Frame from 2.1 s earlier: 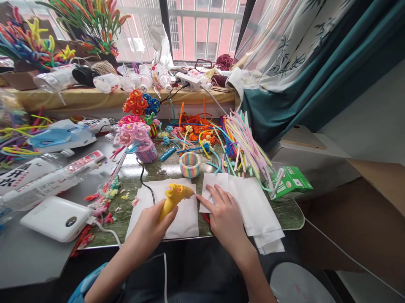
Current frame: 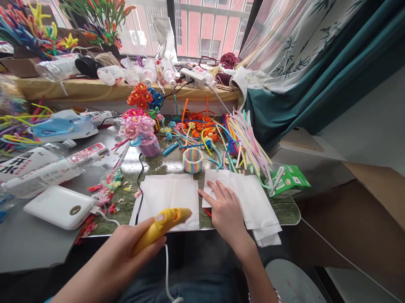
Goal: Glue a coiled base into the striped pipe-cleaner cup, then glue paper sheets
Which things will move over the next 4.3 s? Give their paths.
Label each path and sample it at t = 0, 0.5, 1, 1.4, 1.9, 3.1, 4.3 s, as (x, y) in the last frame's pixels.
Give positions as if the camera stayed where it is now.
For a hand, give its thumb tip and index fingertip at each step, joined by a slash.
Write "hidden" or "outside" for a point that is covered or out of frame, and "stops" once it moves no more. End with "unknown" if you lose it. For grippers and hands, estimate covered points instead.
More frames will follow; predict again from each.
yellow hot glue gun: (167, 201) (162, 195) (159, 194) stops
white paper sheet: (227, 190) (226, 195) (220, 201) (218, 202) (218, 201) (214, 203) (215, 203)
right hand: (216, 204)/(198, 189) (226, 213)/(207, 190) (217, 218)/(199, 198) (215, 218)/(196, 199) (201, 221)/(194, 200) (179, 217)/(189, 189) (256, 223)/(265, 209)

